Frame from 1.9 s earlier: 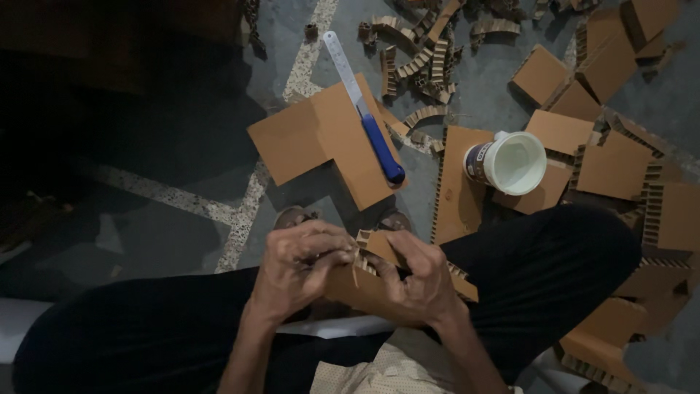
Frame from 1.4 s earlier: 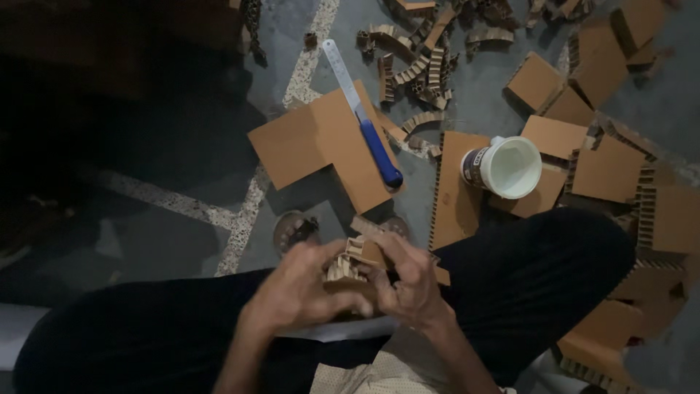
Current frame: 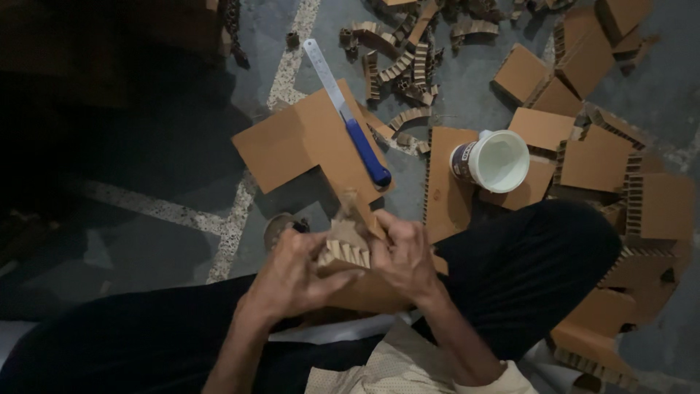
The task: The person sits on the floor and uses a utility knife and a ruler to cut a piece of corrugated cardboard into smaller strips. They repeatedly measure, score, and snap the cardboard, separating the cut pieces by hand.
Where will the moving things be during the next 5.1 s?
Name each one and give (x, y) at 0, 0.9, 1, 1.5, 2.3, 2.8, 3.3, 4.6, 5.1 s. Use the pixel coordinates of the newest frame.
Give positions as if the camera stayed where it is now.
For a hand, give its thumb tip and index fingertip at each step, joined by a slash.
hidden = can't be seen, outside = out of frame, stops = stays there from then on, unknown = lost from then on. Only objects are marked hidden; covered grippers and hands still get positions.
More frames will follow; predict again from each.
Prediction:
folded honeycomb cardboard piece: (359, 274) (350, 262) (352, 264) (343, 255) (339, 251) (347, 257) (341, 249) (353, 235) (355, 236)
torn honeycomb cardboard strip: (361, 217) (357, 196) (367, 189) (477, 75) (467, 69) stops
torn honeycomb cardboard strip: hidden hidden hidden hidden (398, 226) (406, 189) (424, 178) (528, 15) (528, 15)
left hand: (358, 276)/(342, 234) (344, 280)/(341, 240) (349, 282)/(347, 238) (326, 275)/(323, 235) (322, 277)/(323, 233) (323, 283)/(325, 239) (305, 282)/(308, 235) (345, 257)/(337, 238) (356, 259)/(341, 249)
right hand: (381, 237)/(377, 226) (390, 235)/(384, 222) (391, 230)/(385, 223) (400, 234)/(407, 200) (393, 241)/(396, 213) (404, 213)/(406, 206) (422, 218)/(421, 208) (398, 213)/(378, 207) (372, 257)/(383, 218)

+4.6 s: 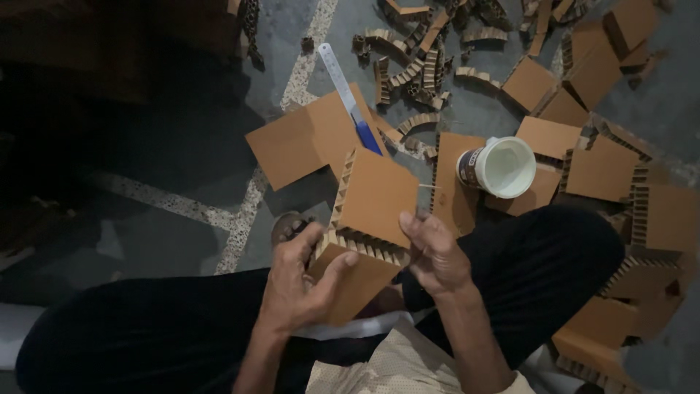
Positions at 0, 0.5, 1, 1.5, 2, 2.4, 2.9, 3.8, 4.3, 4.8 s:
folded honeycomb cardboard piece: (363, 235) (365, 235) (359, 231) (354, 220) (362, 221) (383, 219) (535, 154) hidden hidden hidden
blue utility knife: (366, 137) (366, 137) (366, 137) (366, 137) (366, 137) (366, 137) (366, 137) (339, 127) (272, 114) (267, 120)
short honeycomb cardboard scrap: hidden hidden (384, 235) (383, 227) (418, 226) hidden hidden hidden hidden hidden
left hand: (355, 255)/(347, 237) (366, 258)/(350, 248) (378, 278)/(377, 247) (370, 269)/(360, 233) (375, 272)/(367, 237) (362, 269)/(358, 201) (539, 293)/(671, 269) (319, 191)/(286, 125) (310, 190)/(287, 124) (302, 188)/(288, 125)
right hand: (408, 216)/(388, 209) (381, 257)/(394, 219) (398, 243)/(385, 222) (399, 234)/(407, 206) (412, 220)/(418, 210) (445, 205)/(462, 169) (522, 217)/(551, 187) (358, 159)/(372, 131) (327, 150)/(321, 121) (319, 151)/(316, 129)

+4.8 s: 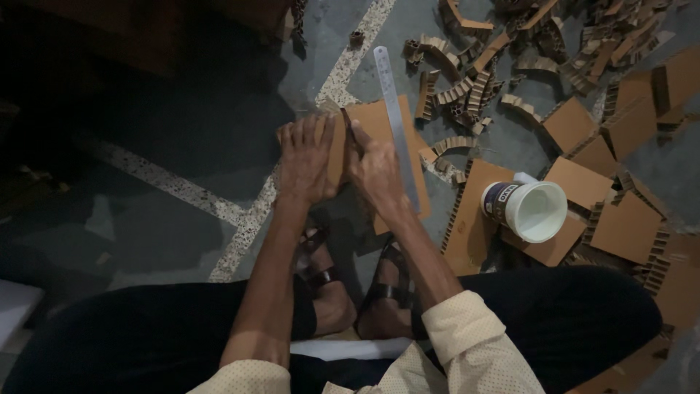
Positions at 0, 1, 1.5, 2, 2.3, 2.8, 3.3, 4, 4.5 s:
blue utility knife: (352, 134) (422, 217) (399, 244) (396, 244) (397, 248) (398, 249) (397, 246) (395, 243) (411, 225)
steel ruler: (396, 128) (397, 124) (356, 163) (359, 158) stops
left hand: (327, 181)/(328, 113) (343, 189)/(336, 115) (354, 186)/(337, 115) stops
right hand: (357, 149)/(360, 124) (409, 215)/(419, 203) (386, 235)/(394, 222) (381, 234)/(381, 215) (382, 235)/(381, 215) (383, 236)/(380, 215) (381, 235)/(380, 215) (380, 234)/(379, 215) (389, 225)/(399, 204)

